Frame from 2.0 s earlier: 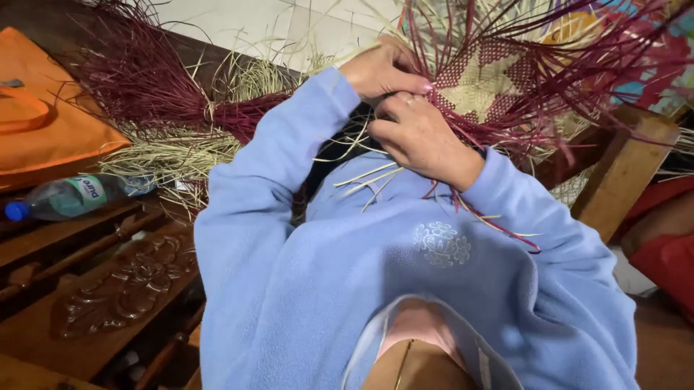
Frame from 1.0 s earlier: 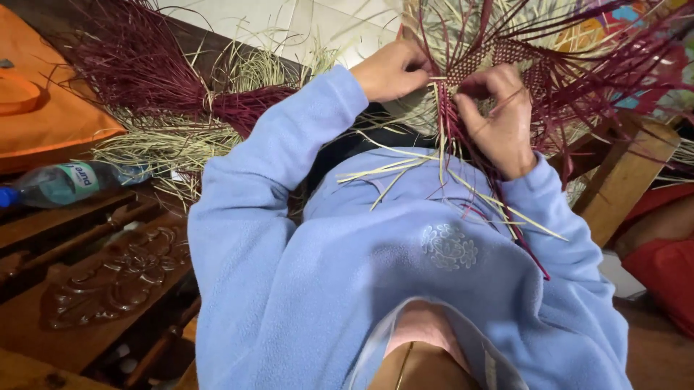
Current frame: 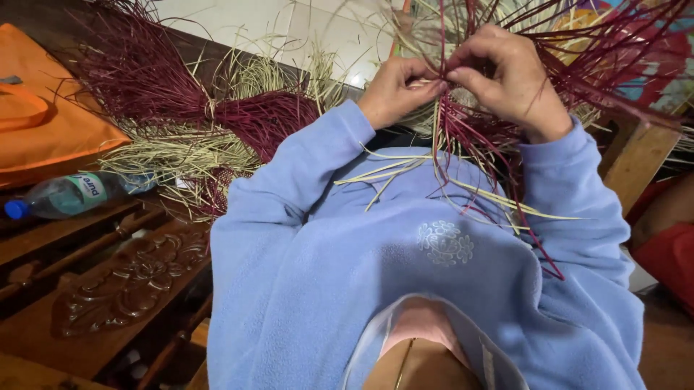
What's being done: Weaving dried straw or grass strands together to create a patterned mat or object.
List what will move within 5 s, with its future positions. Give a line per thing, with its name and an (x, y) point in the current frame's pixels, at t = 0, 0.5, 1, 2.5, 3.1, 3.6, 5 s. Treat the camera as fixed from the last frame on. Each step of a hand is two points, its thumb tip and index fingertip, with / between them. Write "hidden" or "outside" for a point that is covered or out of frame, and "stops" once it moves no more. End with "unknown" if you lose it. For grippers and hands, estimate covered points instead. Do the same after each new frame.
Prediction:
left hand: (446, 88)/(446, 84) (447, 90)/(449, 86) (447, 81)/(448, 78) (437, 82)/(435, 86) (435, 83)/(428, 92) (431, 71)/(436, 67) (440, 83)/(446, 88)
right hand: (449, 73)/(452, 65) (452, 73)/(459, 67) (454, 59)/(458, 57) (442, 89)/(449, 80) (445, 74)/(451, 64) (451, 70)/(443, 68) (449, 83)/(446, 79)

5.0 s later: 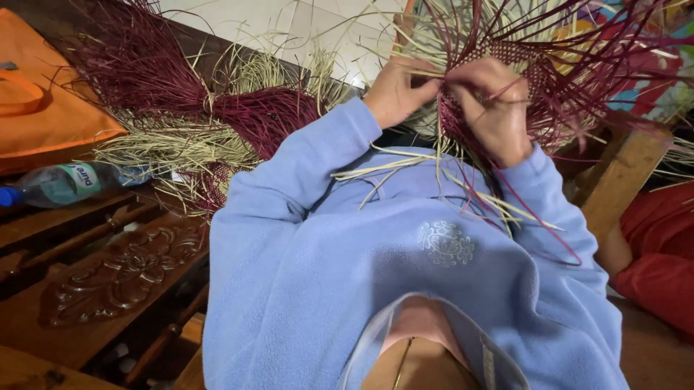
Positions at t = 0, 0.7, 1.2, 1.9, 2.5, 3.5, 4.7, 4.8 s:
left hand: (441, 83)/(446, 89) (444, 77)/(435, 96) (448, 78)/(453, 80) (445, 82)/(449, 78) (449, 81)/(446, 82) (450, 86)/(451, 74) (443, 90)/(419, 92) (430, 86)/(421, 90)
right hand: (450, 83)/(447, 79) (452, 76)/(454, 74) (456, 72)/(457, 69) (461, 69)/(455, 60) (460, 71)/(458, 60) (456, 89)/(456, 73) (393, 129)/(392, 123) (389, 139)/(382, 119)

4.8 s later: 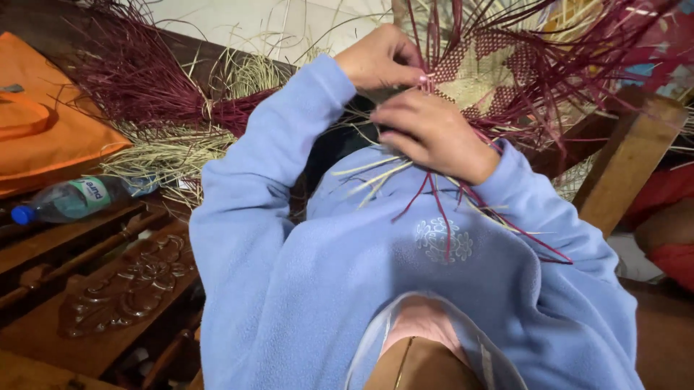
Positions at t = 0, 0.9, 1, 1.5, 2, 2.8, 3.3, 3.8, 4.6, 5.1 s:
left hand: (423, 78)/(414, 83) (428, 73)/(422, 77) (429, 73)/(421, 78) (431, 64)/(431, 75) (434, 73)/(426, 81) (437, 70)/(430, 74) (430, 70)/(431, 73) (437, 65)/(427, 76) (433, 70)/(424, 70) (429, 72)/(432, 57)
right hand: (380, 137)/(372, 118) (426, 72)/(428, 70) (434, 65)/(436, 65) (437, 69)/(434, 73) (439, 59)/(440, 57) (445, 74)/(436, 72) (450, 58)/(444, 55) (444, 71)/(450, 76) (442, 73)/(437, 58) (435, 68)/(441, 70)

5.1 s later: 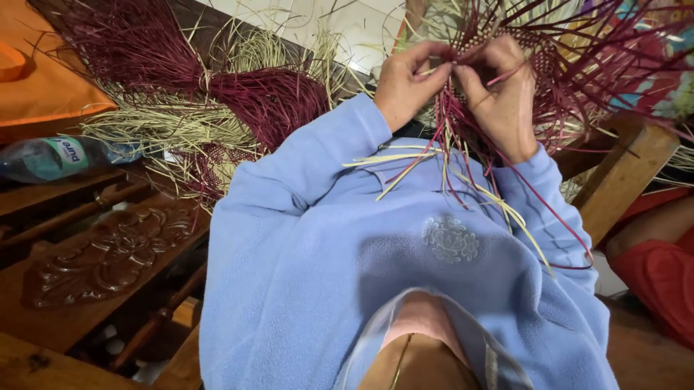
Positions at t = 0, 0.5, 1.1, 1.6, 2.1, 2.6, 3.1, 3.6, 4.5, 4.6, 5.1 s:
left hand: (448, 69)/(453, 54) (442, 74)/(450, 72) (438, 73)/(434, 76) (438, 72)/(431, 73) (433, 66)/(426, 68) (437, 68)/(432, 73) (437, 63)/(432, 60) (448, 60)/(436, 75) (444, 65)/(441, 64) stops
right hand: (458, 65)/(464, 68) (410, 102)/(404, 99) (389, 114)/(386, 111) (482, 74)/(474, 57) (453, 64)/(457, 64) (454, 59)/(454, 57) (452, 58)/(446, 54) (443, 76)/(443, 73) (457, 59)/(461, 53) (455, 62)/(458, 53) (465, 59)/(460, 58)

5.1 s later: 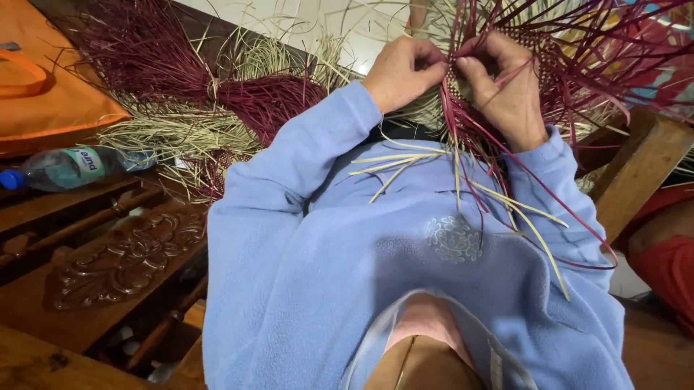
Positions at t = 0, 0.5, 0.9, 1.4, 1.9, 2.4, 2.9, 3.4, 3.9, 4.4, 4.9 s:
left hand: (442, 68)/(445, 68) (453, 66)/(451, 68) (450, 66)/(448, 66) (455, 66)/(446, 70) (459, 66)/(452, 59) (455, 59)/(463, 56) (458, 60)/(415, 66) (433, 60)/(439, 61) (439, 66)/(427, 71) (437, 64)/(427, 67) (439, 61)/(432, 67)
right hand: (463, 60)/(458, 60) (466, 53)/(469, 56) (464, 58)/(464, 54) (472, 50)/(473, 51) (468, 73)/(465, 62) (463, 67)/(473, 77) (392, 130)/(387, 125) (477, 63)/(478, 53) (451, 75)/(455, 62) (447, 65)/(456, 68) (450, 59)/(451, 60)

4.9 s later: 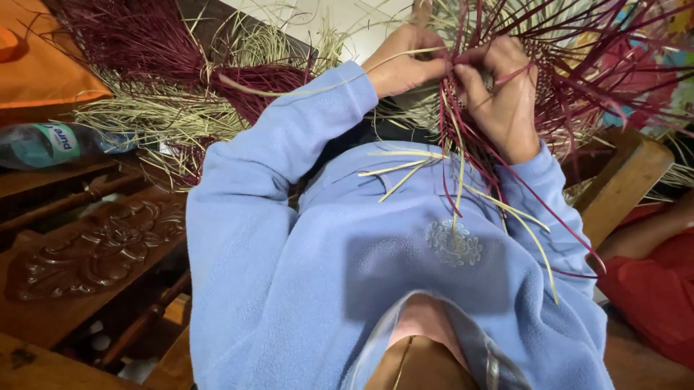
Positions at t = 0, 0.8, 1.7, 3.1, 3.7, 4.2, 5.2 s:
maroon and cream straw weaving with star pattern: (501, 76) (492, 76) (517, 89) (542, 102) (536, 103) (540, 102) (542, 98)
left hand: (449, 66)/(441, 71) (439, 75)/(438, 73) (462, 92)/(461, 89) (492, 88)/(483, 82) (487, 86)/(483, 90) stops
right hand: (463, 65)/(464, 66) (455, 103)/(483, 89) (514, 155)/(521, 106) (511, 91)/(507, 91) (502, 95)/(501, 92) (507, 82)/(505, 79) (514, 78)/(519, 78)

